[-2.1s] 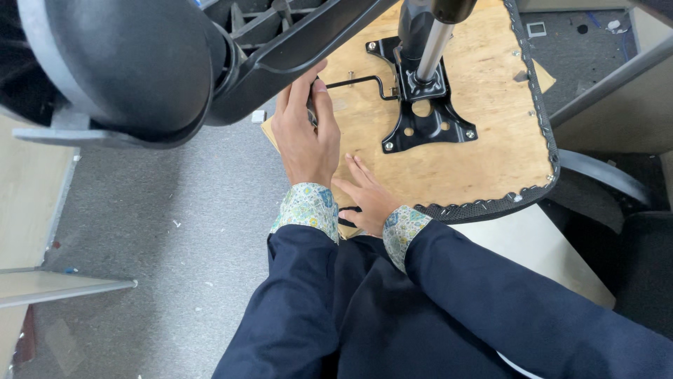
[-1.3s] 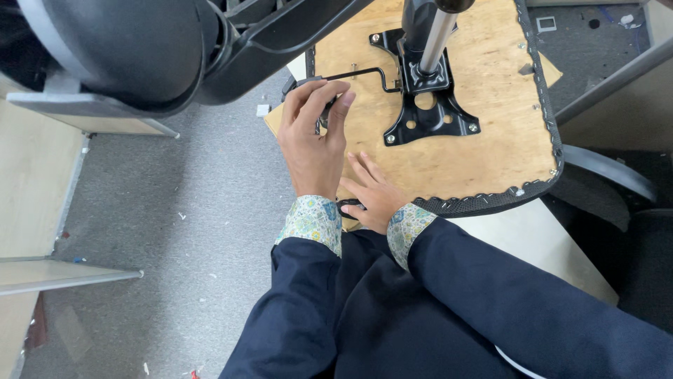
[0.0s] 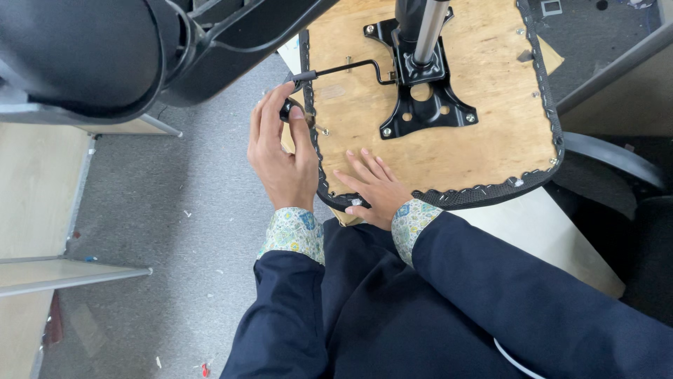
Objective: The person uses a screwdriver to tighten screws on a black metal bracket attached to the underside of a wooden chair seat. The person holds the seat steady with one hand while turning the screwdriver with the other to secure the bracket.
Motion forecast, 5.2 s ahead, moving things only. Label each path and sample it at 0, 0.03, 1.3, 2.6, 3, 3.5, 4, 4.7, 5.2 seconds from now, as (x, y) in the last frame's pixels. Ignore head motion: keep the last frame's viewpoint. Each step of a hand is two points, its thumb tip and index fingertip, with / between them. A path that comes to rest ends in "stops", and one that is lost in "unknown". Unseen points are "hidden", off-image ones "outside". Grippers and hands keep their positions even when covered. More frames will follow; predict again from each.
left hand: (296, 103)/(290, 83) (299, 105)/(290, 85) (278, 115)/(268, 87) (289, 109)/(271, 89) (267, 113)/(261, 83) (279, 108)/(276, 87) (280, 105)/(269, 89) (297, 107)/(275, 88) (292, 109)/(277, 88)

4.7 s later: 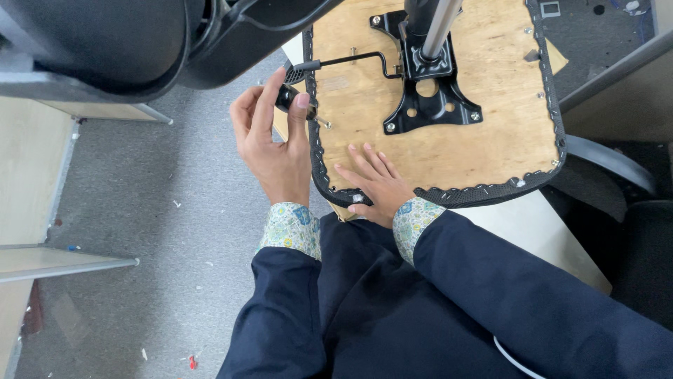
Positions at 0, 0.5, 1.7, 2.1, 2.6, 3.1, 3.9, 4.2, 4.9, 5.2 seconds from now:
left hand: (303, 95)/(280, 74) (298, 98)/(283, 74) (295, 95)/(288, 73) (310, 98)/(290, 75) (292, 98)/(286, 72) (307, 96)/(295, 75) (310, 92)/(304, 71) (283, 96)/(278, 60) (286, 94)/(285, 63) (325, 94)/(309, 78)

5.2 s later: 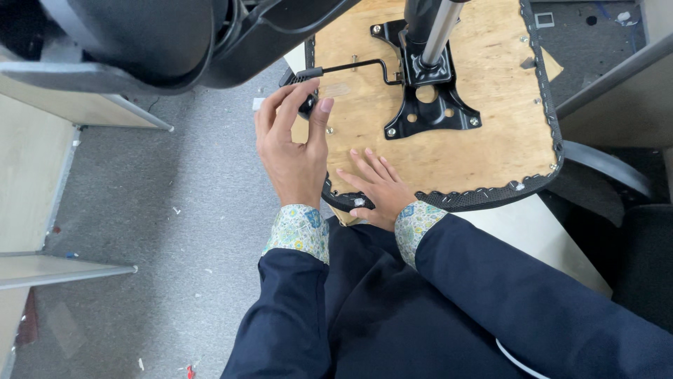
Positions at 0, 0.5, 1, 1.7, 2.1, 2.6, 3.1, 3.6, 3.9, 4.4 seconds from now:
left hand: (330, 99)/(314, 83) (317, 102)/(306, 73) (305, 107)/(295, 87) (316, 101)/(305, 85) (320, 97)/(309, 85) (305, 97)/(299, 77) (315, 97)/(301, 81) stops
right hand: (355, 217)/(338, 170) (354, 209)/(342, 172) (431, 131)/(424, 167) (411, 155)/(405, 163) (410, 156)/(406, 169) (411, 156)/(412, 170) (393, 151)/(418, 163) (396, 144)/(400, 155) (387, 152)/(402, 162) (414, 175)/(410, 156)

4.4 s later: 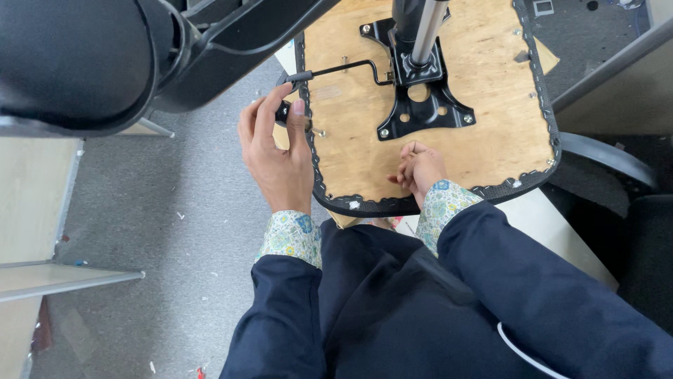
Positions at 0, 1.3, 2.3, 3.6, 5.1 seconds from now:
black-handled screwdriver: (290, 115) (296, 106) (308, 78) (306, 106) (316, 109)
left hand: (301, 103)/(288, 90) (305, 97)/(297, 82) (323, 64)/(310, 49) (323, 97)/(311, 77) (335, 109)/(318, 89)
right hand: (409, 176)/(404, 157) (405, 173)/(398, 152) (389, 172)/(378, 166) (393, 177)/(377, 169) (392, 171)/(377, 172)

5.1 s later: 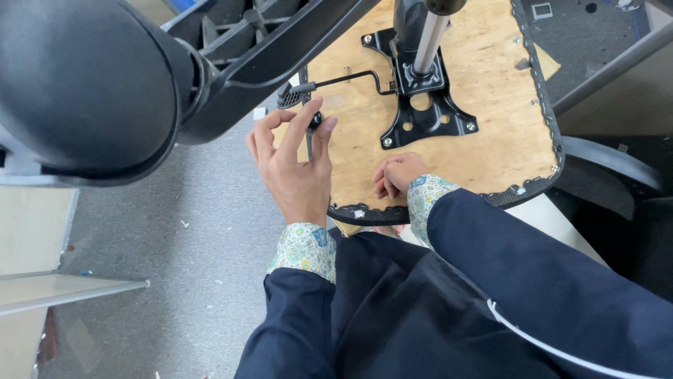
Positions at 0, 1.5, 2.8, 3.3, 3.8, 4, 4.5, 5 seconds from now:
black-handled screwdriver: (316, 122) (299, 128) (309, 115) (306, 118) (304, 119) (297, 121) (300, 124) (298, 132)
left hand: (335, 122)/(317, 103) (296, 127)/(286, 97) (316, 106)/(310, 89) (325, 101)/(311, 95) (295, 96)/(282, 92) (285, 104)/(274, 97) (296, 101)/(295, 97) (291, 113)/(282, 103)

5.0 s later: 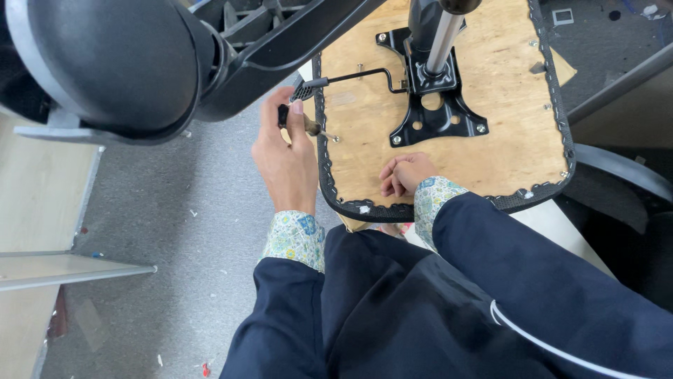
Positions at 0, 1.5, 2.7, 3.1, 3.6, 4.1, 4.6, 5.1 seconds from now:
left hand: (298, 104)/(290, 94) (311, 102)/(299, 94) (315, 126)/(294, 113) (331, 138)/(306, 113) (329, 127)/(310, 90) (320, 122)/(308, 87) (337, 120)/(320, 104) (320, 120)/(310, 98)
right hand: (403, 184)/(385, 177) (401, 184)/(384, 176) (402, 182)/(383, 177) (400, 178)/(382, 172) (398, 179)/(379, 174) (400, 182)/(382, 175) (365, 216)/(358, 184) (376, 227)/(359, 180)

